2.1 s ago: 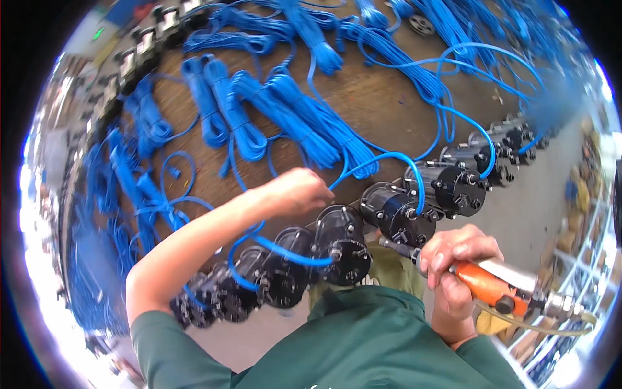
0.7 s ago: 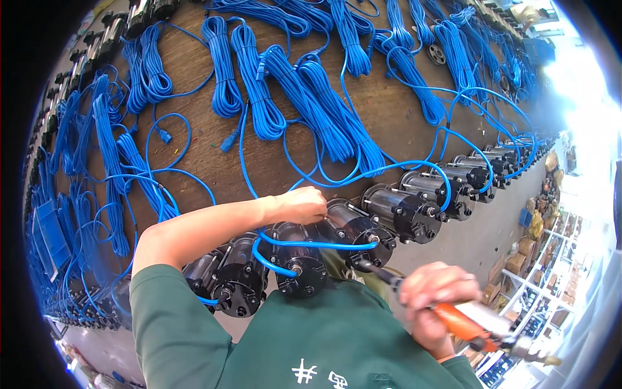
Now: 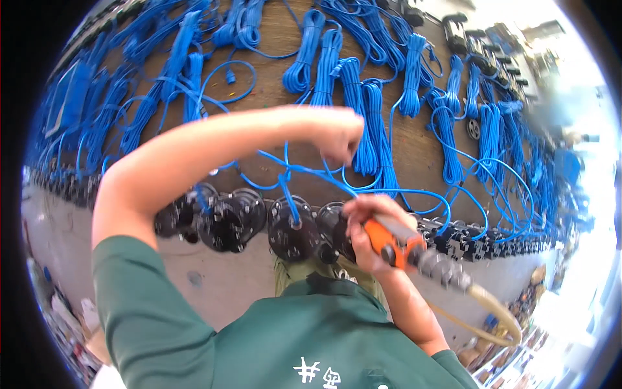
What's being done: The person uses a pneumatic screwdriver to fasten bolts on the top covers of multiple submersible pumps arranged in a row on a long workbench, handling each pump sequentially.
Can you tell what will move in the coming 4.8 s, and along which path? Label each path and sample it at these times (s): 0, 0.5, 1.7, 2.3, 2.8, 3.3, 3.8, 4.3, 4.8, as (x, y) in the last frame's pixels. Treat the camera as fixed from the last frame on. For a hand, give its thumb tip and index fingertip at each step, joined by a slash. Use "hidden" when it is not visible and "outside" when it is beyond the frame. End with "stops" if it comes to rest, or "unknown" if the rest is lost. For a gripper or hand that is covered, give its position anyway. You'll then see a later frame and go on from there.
orange pneumatic screwdriver: (387, 243) (446, 289) (422, 291) (416, 294) (420, 288) (424, 281) (421, 284) (416, 292) (384, 279)
black and steel submersible pump: (335, 229) (335, 229) (335, 229) (335, 229) (335, 229) (335, 229) (335, 229) (335, 229) (348, 227)
left hand: (343, 160)/(338, 156) (349, 244)/(358, 244) (354, 234)/(358, 232) (354, 235)/(358, 235) (355, 236)/(361, 236) (354, 236)/(362, 236) (352, 237)/(362, 239) (359, 250)/(335, 241) (354, 238)/(322, 224)
right hand: (355, 223)/(360, 198) (424, 285)/(429, 256) (399, 284)/(403, 263) (396, 289)/(396, 269) (398, 284)/(398, 262) (408, 279)/(409, 257) (404, 282)/(405, 261) (391, 288)/(387, 272) (350, 279)/(343, 264)

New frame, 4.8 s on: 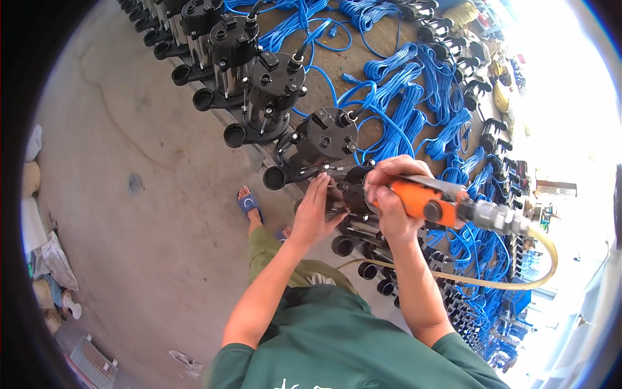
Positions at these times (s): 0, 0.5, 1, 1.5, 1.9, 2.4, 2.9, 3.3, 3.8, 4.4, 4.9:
orange pneumatic screwdriver: (416, 199) (469, 201) (454, 183) (494, 261) (480, 308) (463, 328) (464, 326) (477, 298) (441, 240) (494, 292) (484, 281)
black and steel submersible pump: (350, 190) (346, 181) (339, 171) (391, 157) (390, 145) (391, 141) (349, 192) stops
left hand: (339, 214)/(325, 176) (337, 207)/(321, 178) (330, 203)/(328, 158) (381, 182)/(373, 140) (388, 164)/(368, 130) (384, 159)/(363, 125) (342, 217)/(324, 174) (343, 225)/(342, 219) (339, 220)/(339, 215) (418, 186)/(413, 182) (368, 219)/(370, 226)
right hand: (377, 190)/(384, 164) (440, 188)/(452, 173) (436, 175)/(454, 159) (480, 242)/(492, 221) (475, 289)/(491, 278) (457, 303)/(473, 291) (452, 302)/(470, 291) (465, 287)/(476, 268) (419, 240)/(428, 227) (480, 278)/(494, 267) (475, 267)/(477, 270)

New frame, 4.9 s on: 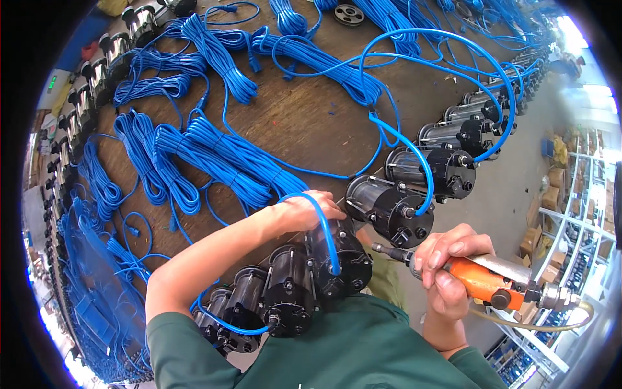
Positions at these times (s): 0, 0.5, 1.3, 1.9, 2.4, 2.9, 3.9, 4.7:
orange pneumatic screwdriver: (476, 280) (420, 276) (405, 388) (339, 336) (340, 313) (461, 280) (439, 300) (431, 309)
left hand: (329, 224)/(339, 217) (324, 220)/(330, 217) (307, 243)/(311, 235) (309, 239)/(311, 232) (266, 240)/(262, 232) (357, 232)/(363, 227) (355, 220)/(358, 218) (355, 219)/(355, 213)
right hand: (442, 274)/(456, 249) (376, 262)/(385, 240) (369, 361)/(379, 348) (306, 313)/(305, 302) (317, 305)/(296, 292) (434, 277)/(419, 265) (409, 295)/(388, 291) (404, 306)/(387, 299)

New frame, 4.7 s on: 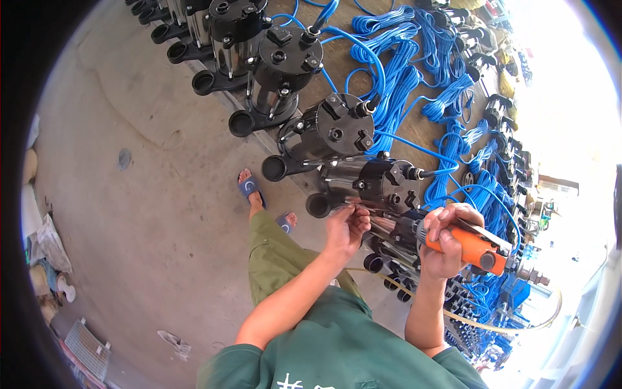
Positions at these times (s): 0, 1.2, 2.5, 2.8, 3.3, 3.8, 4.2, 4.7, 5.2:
orange pneumatic screwdriver: (468, 247) (473, 174) (476, 188) (465, 173) (454, 249) (446, 243) (437, 277) (475, 307) (507, 280)
left hand: (349, 205)/(357, 204) (360, 214)/(356, 157) (346, 203)/(329, 162) (345, 221)/(346, 209) (349, 217)/(352, 211) (346, 217)/(346, 214) (356, 233)/(350, 229) (391, 188)/(388, 177) (392, 205)/(392, 206)
right hand: (446, 233)/(463, 209) (443, 154)/(453, 122) (456, 179)/(470, 168) (449, 170)/(462, 155) (434, 244)/(446, 225) (429, 243)/(441, 224) (425, 253)/(434, 240) (453, 271)/(470, 262) (493, 271)/(501, 268)

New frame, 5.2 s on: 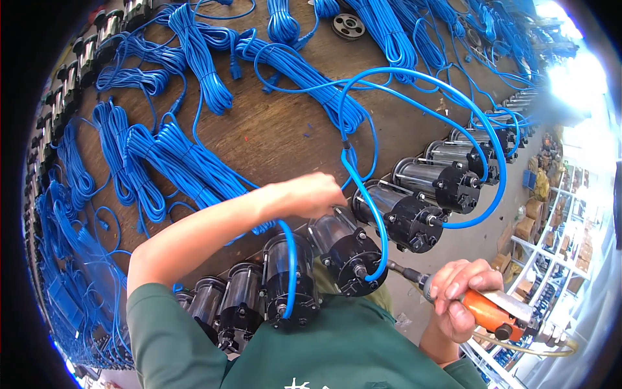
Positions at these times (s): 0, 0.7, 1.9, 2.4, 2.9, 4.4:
orange pneumatic screwdriver: (486, 311) (452, 275) (473, 332) (435, 278) (440, 282) (462, 311)
left hand: (331, 211)/(332, 206) (331, 217)/(335, 214) (333, 215)/(338, 213) (335, 218)/(339, 214) (339, 217)/(346, 217) (337, 218)/(343, 216)
right hand: (454, 309)/(475, 281) (415, 263)/(427, 240) (437, 311)/(466, 286) (403, 264)/(410, 225) (408, 275)/(429, 232) (431, 296)/(461, 244)

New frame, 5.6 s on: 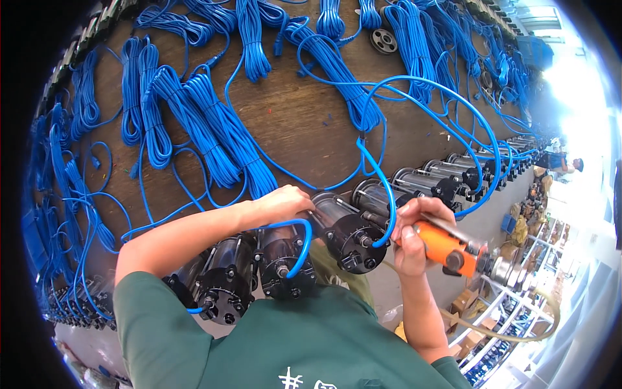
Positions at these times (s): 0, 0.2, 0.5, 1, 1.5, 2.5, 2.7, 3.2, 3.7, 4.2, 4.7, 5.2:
orange pneumatic screwdriver: (442, 246) (471, 313) (400, 315) (378, 287) (498, 293) (452, 267) (450, 271) (446, 280) (452, 295) (390, 292) (373, 249) (421, 216)
black and steel submersible pump: (348, 233) (348, 233) (348, 233) (348, 233) (348, 233) (348, 233) (348, 233) (348, 233) (348, 233) (340, 228) (349, 229) (328, 222)
left hand: (302, 218)/(311, 210) (306, 221)/(312, 213) (305, 219)/(312, 214) (303, 213)/(307, 207) (338, 350)/(341, 348) (349, 210)/(354, 209) (350, 210)/(355, 209) (349, 211)/(355, 209) (364, 223)/(317, 243) (358, 217)/(309, 225) (358, 224)/(313, 217) (349, 221)/(318, 215)
right hand: (409, 234)/(422, 205) (435, 300)/(464, 268) (366, 290)/(378, 276) (343, 264)/(337, 253) (460, 294)/(475, 284) (425, 265)/(423, 255) (425, 269)/(419, 262) (419, 276)/(412, 271) (410, 298)/(400, 291) (359, 303)/(337, 294) (332, 263)/(318, 253) (396, 236)/(399, 229)

